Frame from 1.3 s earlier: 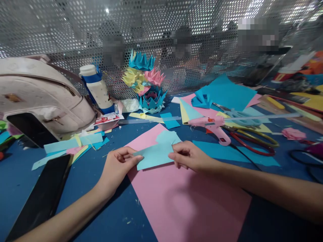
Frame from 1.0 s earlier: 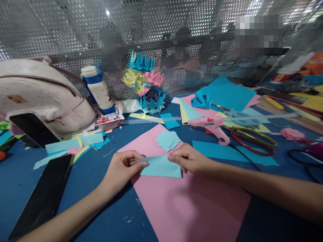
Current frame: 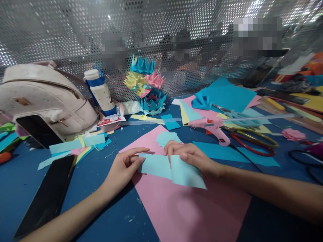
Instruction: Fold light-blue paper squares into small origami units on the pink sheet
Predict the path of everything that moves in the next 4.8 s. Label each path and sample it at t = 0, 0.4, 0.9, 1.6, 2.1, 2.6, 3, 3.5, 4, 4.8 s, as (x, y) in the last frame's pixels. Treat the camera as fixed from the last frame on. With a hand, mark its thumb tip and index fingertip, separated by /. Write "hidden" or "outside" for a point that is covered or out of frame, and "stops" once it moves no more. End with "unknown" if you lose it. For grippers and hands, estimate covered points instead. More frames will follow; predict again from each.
light-blue paper strip: (171, 169) (155, 166) (158, 167) (154, 160) (154, 157) (155, 158) (154, 158) (157, 159) (159, 160) (154, 155)
left hand: (148, 157)/(151, 150) (145, 157)/(151, 149) (150, 161)/(151, 151) (150, 165)/(147, 148) (147, 162)/(144, 159) (146, 160)/(142, 158) (146, 161)/(142, 159) (146, 159)/(142, 159) (147, 161)/(144, 162) (144, 155)/(139, 156)
right hand: (180, 154)/(176, 172) (166, 159)/(164, 168) (165, 157)/(163, 167) (164, 163)/(164, 156) (165, 159)/(164, 152) (165, 157)/(167, 152) (163, 158)/(168, 153) (165, 151)/(175, 154) (168, 148)/(174, 153) (166, 153)/(175, 157)

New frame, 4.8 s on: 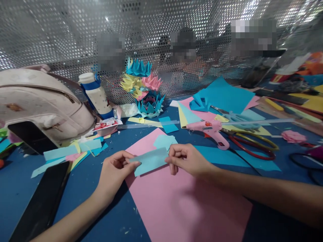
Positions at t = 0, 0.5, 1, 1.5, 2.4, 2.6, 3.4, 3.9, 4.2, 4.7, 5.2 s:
light-blue paper strip: (150, 161) (151, 163) (152, 175) (148, 188) outside (181, 240) (177, 228) (174, 225) (164, 206) (161, 201) (161, 200)
left hand: (139, 161)/(135, 162) (139, 163)/(132, 160) (145, 169)/(139, 170) (138, 164)/(137, 174) (162, 218)/(167, 191) (170, 237)/(165, 212) (164, 210)/(157, 221) (163, 207)/(158, 219) (154, 190)/(145, 202) (152, 186)/(138, 200) (151, 186)/(138, 200)
right hand: (162, 159)/(172, 163) (166, 161)/(177, 171) (167, 181)/(163, 172) (165, 196)/(156, 174) (170, 230)/(174, 227) (169, 231)/(181, 229) (165, 212)/(178, 217) (164, 212)/(174, 216) (165, 202)/(174, 201) (163, 194)/(177, 194) (163, 192)/(177, 193)

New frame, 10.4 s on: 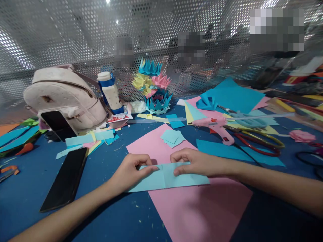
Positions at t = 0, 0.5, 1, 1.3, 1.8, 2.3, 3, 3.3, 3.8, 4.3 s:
light-blue paper strip: (165, 177) (164, 174) (158, 158) (162, 156) (180, 151) (174, 185) (173, 190) (173, 190) (173, 190) (172, 188)
left hand: (158, 167)/(148, 174) (157, 163)/(146, 171) (149, 151)/(146, 158) (151, 152)/(149, 149) (180, 206)/(205, 196) (165, 173)/(166, 170) (166, 174)/(169, 177) (166, 174)/(169, 177) (170, 177)/(165, 183) (169, 173)/(164, 180)
right hand: (171, 175)/(180, 172) (172, 171)/(181, 169) (180, 141)/(173, 153) (180, 177)/(163, 156) (174, 150)/(171, 150) (173, 181)/(172, 179) (172, 181)/(173, 184) (171, 181)/(172, 183) (170, 179)/(171, 180) (169, 176)/(171, 178)

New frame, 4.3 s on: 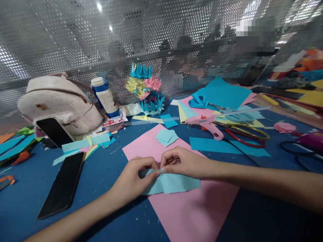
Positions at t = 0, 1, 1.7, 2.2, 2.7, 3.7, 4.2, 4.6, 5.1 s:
light-blue paper strip: (165, 183) (161, 175) (149, 177) (148, 168) (154, 170) (158, 155) stops
light-blue paper half-strip: hidden hidden (178, 173) (174, 159) (173, 159) stops
left hand: (161, 170)/(158, 177) (157, 167)/(152, 175) (156, 166)/(151, 174) (151, 155)/(156, 153) (154, 159)/(152, 143) (156, 160)/(153, 146) (153, 156)/(151, 156) stops
right hand: (161, 172)/(164, 174) (163, 167)/(168, 168) (162, 165)/(168, 167) (166, 148)/(163, 151) (161, 174)/(151, 160) (158, 159)/(153, 151) (156, 159)/(154, 153) (156, 153)/(155, 150) (156, 153)/(156, 151)

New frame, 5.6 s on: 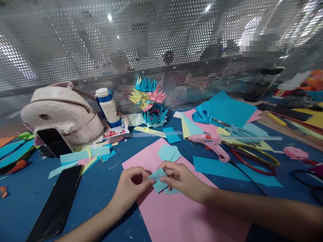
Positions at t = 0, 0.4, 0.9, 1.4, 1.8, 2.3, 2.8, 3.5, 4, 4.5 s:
light-blue paper strip: (158, 179) (159, 179) (162, 180) (159, 178) (159, 178) (159, 178) (160, 183) (155, 177) (152, 172) (153, 172)
left hand: (156, 179)/(151, 184) (155, 178)/(151, 184) (157, 181)/(154, 183) (156, 181)/(152, 185) (156, 181)/(152, 184) (155, 179)/(150, 186) (156, 181)/(152, 189) (151, 176)/(147, 183) (148, 174)/(145, 182) (149, 173)/(145, 183)
right hand: (158, 177)/(160, 176) (159, 174)/(165, 177) (161, 173)/(169, 175) (160, 178)/(164, 173) (160, 179)/(164, 172) (161, 171)/(166, 174) (161, 173)/(170, 179) (157, 173)/(165, 176) (157, 171)/(163, 176) (160, 172)/(166, 175)

